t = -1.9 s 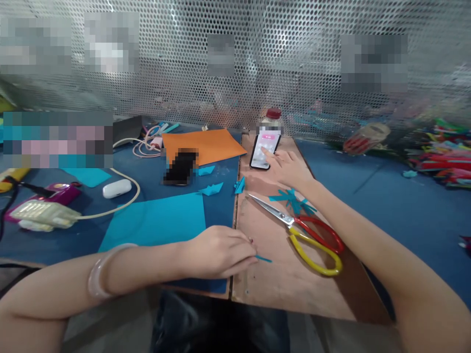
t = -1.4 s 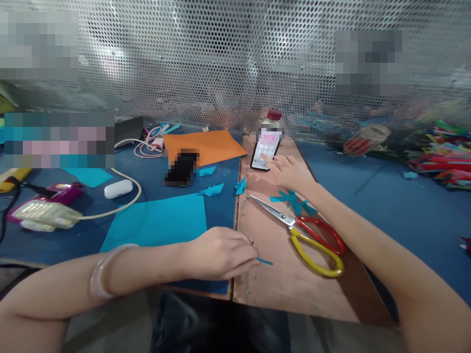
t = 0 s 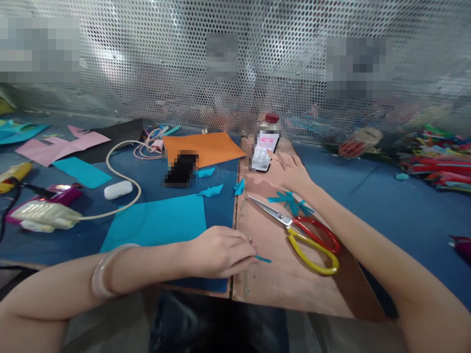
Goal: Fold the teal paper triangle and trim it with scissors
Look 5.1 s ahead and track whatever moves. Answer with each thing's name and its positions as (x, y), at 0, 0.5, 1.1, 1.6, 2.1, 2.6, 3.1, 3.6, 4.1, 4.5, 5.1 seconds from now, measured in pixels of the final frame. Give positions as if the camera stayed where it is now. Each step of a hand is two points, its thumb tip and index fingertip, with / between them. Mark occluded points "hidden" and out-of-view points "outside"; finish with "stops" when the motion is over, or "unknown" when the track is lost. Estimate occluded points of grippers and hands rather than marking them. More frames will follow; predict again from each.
teal paper triangle: (262, 259) (256, 233) (249, 207) (243, 210) (241, 206) (242, 209) (247, 224) (248, 225) (251, 224) (267, 226) (267, 231)
left hand: (253, 261)/(255, 256) (249, 238)/(249, 239) (231, 191)/(240, 207) (251, 218)/(251, 222) (250, 216)/(250, 215) (251, 217)/(254, 224) (252, 226)/(249, 233) (245, 202)/(256, 210) (257, 199)/(253, 202) (260, 211)/(258, 210) (260, 215)/(256, 217)
right hand: (276, 171)/(268, 160) (257, 242)/(258, 241) (274, 219)/(266, 218) (268, 226)/(260, 224) (256, 217)/(263, 227) (262, 209)/(267, 225) (263, 214)/(273, 226) (258, 218)/(266, 231) (261, 224)/(272, 230) (267, 218)/(263, 216) (265, 222)/(262, 220)

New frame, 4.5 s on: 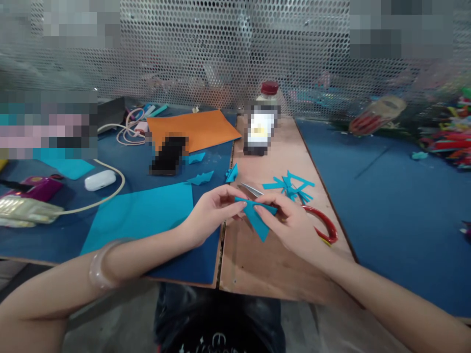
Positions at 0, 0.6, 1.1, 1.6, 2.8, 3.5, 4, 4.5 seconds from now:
teal paper triangle: (257, 218) (256, 224) (259, 227) (258, 218) stops
left hand: (249, 202)/(247, 200) (249, 206)/(245, 208) (247, 208)/(244, 210) (245, 205)/(243, 206) stops

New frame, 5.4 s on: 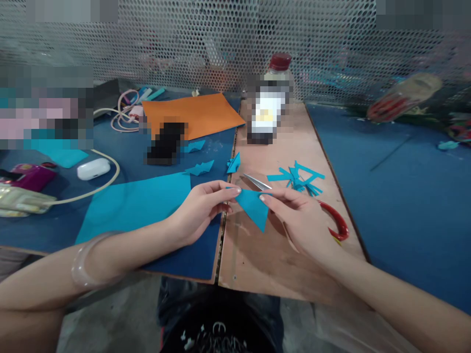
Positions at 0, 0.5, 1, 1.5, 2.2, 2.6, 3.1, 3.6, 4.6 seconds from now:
teal paper triangle: (255, 207) (251, 214) (252, 217) (253, 212) (254, 205) (247, 220) (248, 221) (247, 232) (245, 202)
left hand: (242, 187)/(239, 196) (247, 195)/(246, 199) (250, 201)/(246, 203) (243, 190)/(246, 197) (252, 200)/(248, 203) (250, 199)/(238, 211) (252, 211)/(241, 217) (254, 218)/(238, 229) (248, 200)/(245, 195)
right hand: (262, 196)/(259, 195) (257, 203)/(255, 203) (256, 204)/(253, 205) (264, 198)/(263, 209) (271, 199)/(272, 209) (258, 211)/(272, 223) (256, 208)/(269, 225) (258, 207)/(272, 226) (302, 228)/(311, 219)

